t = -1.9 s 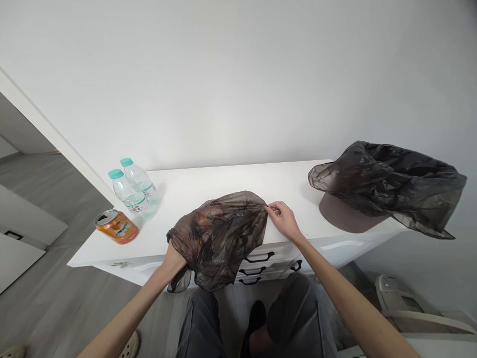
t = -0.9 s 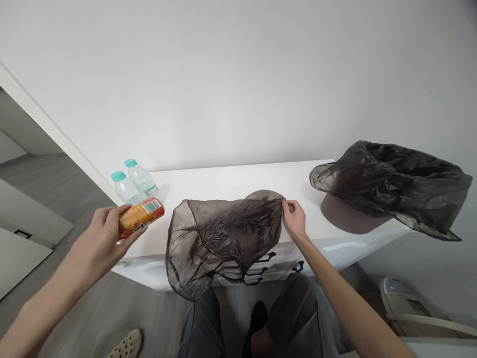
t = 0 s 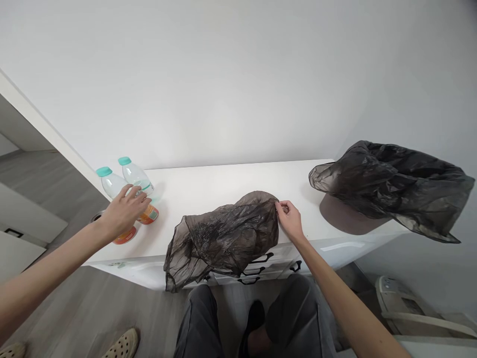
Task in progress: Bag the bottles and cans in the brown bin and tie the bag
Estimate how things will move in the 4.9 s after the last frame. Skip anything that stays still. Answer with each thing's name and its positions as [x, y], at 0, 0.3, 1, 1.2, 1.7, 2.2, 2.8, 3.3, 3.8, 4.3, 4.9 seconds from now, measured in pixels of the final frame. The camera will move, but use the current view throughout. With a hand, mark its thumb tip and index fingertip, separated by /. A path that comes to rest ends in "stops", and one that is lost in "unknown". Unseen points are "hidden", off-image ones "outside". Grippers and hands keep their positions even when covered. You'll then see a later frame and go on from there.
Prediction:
loose black plastic bag: [222, 239] [222, 239] [218, 254] [219, 242] [221, 219] [233, 223] [225, 224] [216, 225] [227, 223] [233, 235] [227, 229]
left hand: [130, 208]/[145, 203] [177, 218]/[179, 207] [183, 248]/[189, 234] [163, 241]/[172, 224] unknown
right hand: [276, 202]/[276, 207] [276, 203]/[276, 209] [256, 243]/[252, 234] [264, 210]/[269, 211] [270, 208]/[272, 213] [279, 206]/[283, 215] [275, 242]/[268, 220] [270, 234]/[272, 239] [269, 237]/[272, 232] [273, 260]/[272, 262] [234, 202]/[227, 210]

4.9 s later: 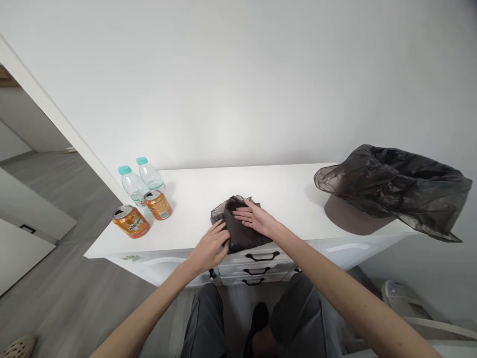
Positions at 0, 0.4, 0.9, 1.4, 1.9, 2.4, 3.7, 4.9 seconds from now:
loose black plastic bag: [238, 223] [235, 227] [239, 235] [231, 225] [235, 227] [231, 223] [289, 205] [289, 205]
left hand: [229, 246]/[238, 243] [234, 257]/[244, 237] [220, 224]/[223, 216] [241, 229]/[246, 216] [225, 234]/[231, 218] [206, 221]/[208, 210] [214, 226]/[212, 211] [214, 225]/[211, 211]
right hand: [244, 200]/[238, 207] [237, 244]/[236, 212] [251, 222]/[249, 224] [241, 221]/[239, 208] [238, 235]/[240, 218] [219, 241]/[225, 224] [265, 216]/[267, 201] [263, 216]/[267, 204]

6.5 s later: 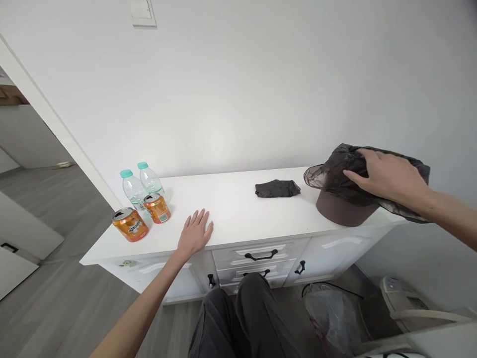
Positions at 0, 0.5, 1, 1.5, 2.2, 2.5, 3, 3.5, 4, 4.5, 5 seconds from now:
clear bottle with teal cap: [151, 181] [151, 181] [151, 181] [151, 181] [151, 181] [151, 181] [171, 153] [230, 153] [231, 174] [226, 172] [226, 172]
small brown bin: hidden [335, 200] [247, 202] [240, 204] stops
black bin liner: hidden [348, 179] [243, 183] [236, 186] [240, 180] stops
left hand: [212, 225]/[209, 213] [211, 225]/[208, 213] [210, 225]/[209, 215] [210, 225]/[209, 220] [163, 182]/[155, 170] [153, 171]/[145, 162] [170, 149]/[174, 139] [234, 135]/[239, 129] [235, 173]/[237, 169] [213, 151]/[221, 167] unknown

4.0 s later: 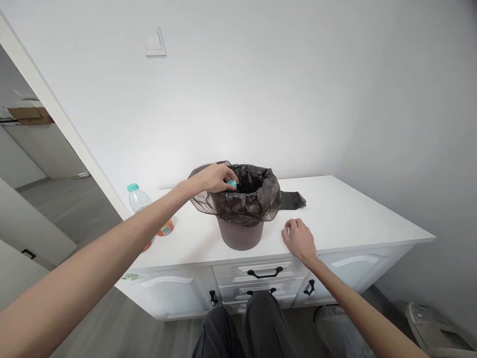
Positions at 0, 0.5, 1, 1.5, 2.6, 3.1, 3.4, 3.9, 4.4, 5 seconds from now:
orange soda can: [166, 228] [166, 228] [166, 228] [166, 228] [166, 228] [162, 221] [167, 168] [227, 184] hidden hidden
orange soda can: [148, 246] [148, 246] [148, 246] [148, 246] [148, 246] [148, 246] [148, 246] [148, 246] [148, 246] [140, 200]
clear bottle with teal cap: [139, 201] [139, 201] [139, 201] [145, 136] [245, 185] stops
left hand: [235, 188]/[238, 183] [214, 167]/[223, 181] unknown

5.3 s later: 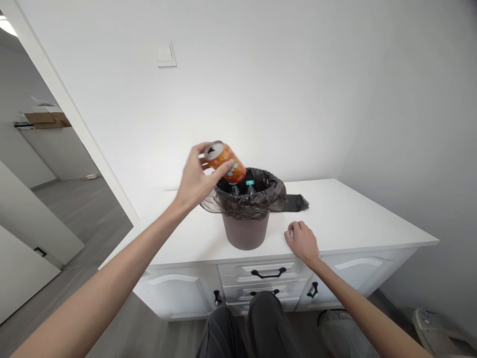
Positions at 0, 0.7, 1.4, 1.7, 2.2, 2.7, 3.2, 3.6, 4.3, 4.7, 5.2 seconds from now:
orange soda can: [226, 162] [253, 191] stops
left hand: [230, 161]/[215, 146] [199, 172]/[197, 163] [196, 239]/[188, 229] [195, 240]/[189, 229] [195, 240]/[189, 229] [195, 240]/[189, 229] [196, 240]/[189, 229] [195, 240]/[189, 230] [195, 240]/[189, 230] [195, 241]/[189, 230] [196, 214]/[196, 211]
right hand: [291, 231]/[291, 231] [290, 230]/[290, 230] [290, 230]/[290, 223] [290, 232]/[288, 222] [290, 231]/[286, 223] [290, 232]/[286, 222] [290, 232]/[286, 223] [290, 232]/[286, 223] [290, 232]/[287, 223] [290, 232]/[286, 223] [284, 212]/[281, 213]

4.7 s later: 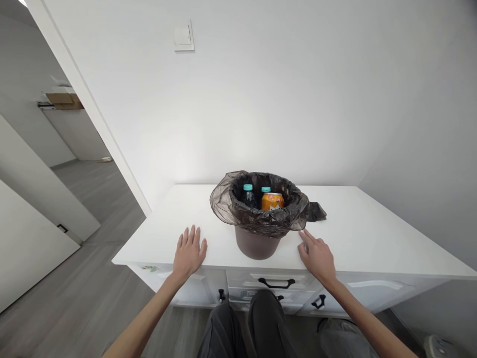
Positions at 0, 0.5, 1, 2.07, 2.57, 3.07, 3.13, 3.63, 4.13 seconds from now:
black bin liner: [259, 205] [259, 205] [261, 203] [268, 198] [272, 203] [269, 194] [268, 192] [261, 193] [255, 197]
left hand: [204, 242]/[199, 229] [209, 218]/[208, 213] unknown
right hand: [304, 243]/[301, 232] [303, 225]/[297, 223] [300, 193]/[290, 193] [337, 182]/[346, 184] [367, 218]/[351, 214] [307, 186]/[299, 179] [309, 173]/[300, 170] [298, 149]/[298, 155] [256, 170]/[262, 185]

